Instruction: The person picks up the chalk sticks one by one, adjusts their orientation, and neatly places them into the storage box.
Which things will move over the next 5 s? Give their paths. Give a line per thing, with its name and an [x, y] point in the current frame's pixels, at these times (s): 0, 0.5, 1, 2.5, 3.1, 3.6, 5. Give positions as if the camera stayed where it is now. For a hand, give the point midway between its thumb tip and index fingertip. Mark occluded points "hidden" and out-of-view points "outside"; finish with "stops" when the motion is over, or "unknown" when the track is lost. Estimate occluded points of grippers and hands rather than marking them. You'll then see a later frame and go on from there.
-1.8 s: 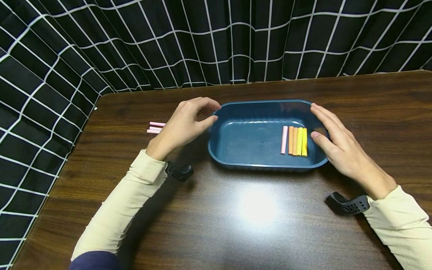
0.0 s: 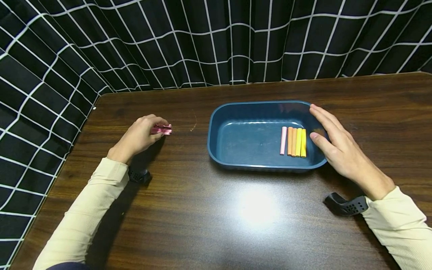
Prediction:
pink chalk stick: [161, 133] [160, 134] [155, 137] [173, 133] [185, 128] [206, 123] [257, 125]
left hand: [180, 130] [176, 135] [175, 138] [191, 129] [204, 125] [223, 118] [266, 120]

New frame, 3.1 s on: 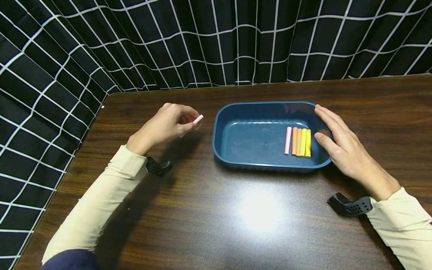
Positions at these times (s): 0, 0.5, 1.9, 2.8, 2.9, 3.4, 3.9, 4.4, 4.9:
pink chalk stick: [192, 125] [212, 120] [263, 124] [279, 131] [281, 131] [281, 133] [283, 135] [283, 138] [284, 141]
left hand: [209, 124] [228, 117] [270, 120] [285, 126] [287, 126] [287, 127] [286, 130] [287, 135] [287, 134]

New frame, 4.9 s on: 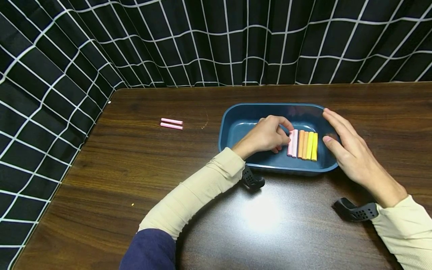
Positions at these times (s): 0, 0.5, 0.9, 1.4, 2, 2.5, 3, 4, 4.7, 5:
left hand: [293, 137] [289, 132] [275, 127] [250, 118] [226, 117] [210, 117] [199, 119] [188, 128] [189, 130] [192, 128]

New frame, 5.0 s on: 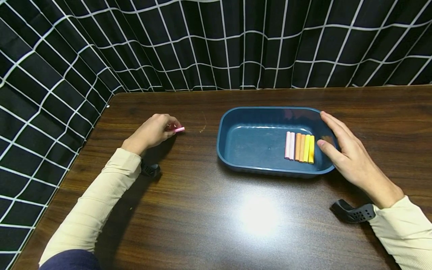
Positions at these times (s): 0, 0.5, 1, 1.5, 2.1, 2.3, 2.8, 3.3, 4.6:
pink chalk stick: [175, 131] [182, 125] [192, 120] [211, 118] [239, 120] [246, 122] [258, 127] [269, 131] [282, 144]
left hand: [191, 131] [198, 126] [209, 121] [225, 119] [249, 120] [255, 121] [267, 124] [277, 127] [285, 136]

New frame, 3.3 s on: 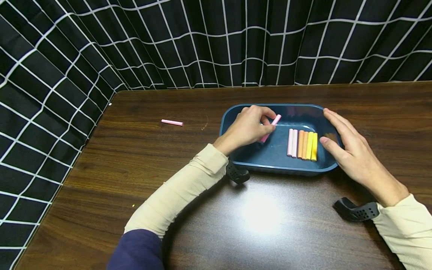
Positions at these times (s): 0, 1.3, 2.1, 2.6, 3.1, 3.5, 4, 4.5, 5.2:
pink chalk stick: [271, 128] [284, 141] stops
left hand: [279, 124] [288, 133] [289, 134] [278, 130] [257, 121] [237, 116] [216, 117] [200, 119] [191, 124]

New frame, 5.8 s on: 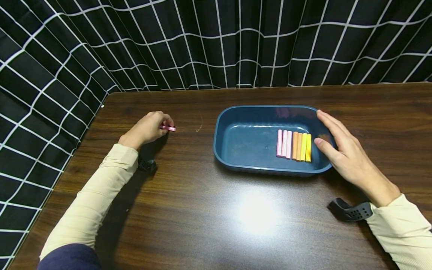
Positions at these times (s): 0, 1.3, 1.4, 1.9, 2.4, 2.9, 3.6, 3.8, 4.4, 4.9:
pink chalk stick: [167, 128] [179, 125] [181, 124] [195, 119] [213, 117] [230, 119] [251, 126] [257, 128] [266, 138] [273, 142]
left hand: [182, 129] [196, 123] [199, 122] [212, 116] [228, 114] [243, 115] [261, 122] [266, 123] [274, 130] [275, 131]

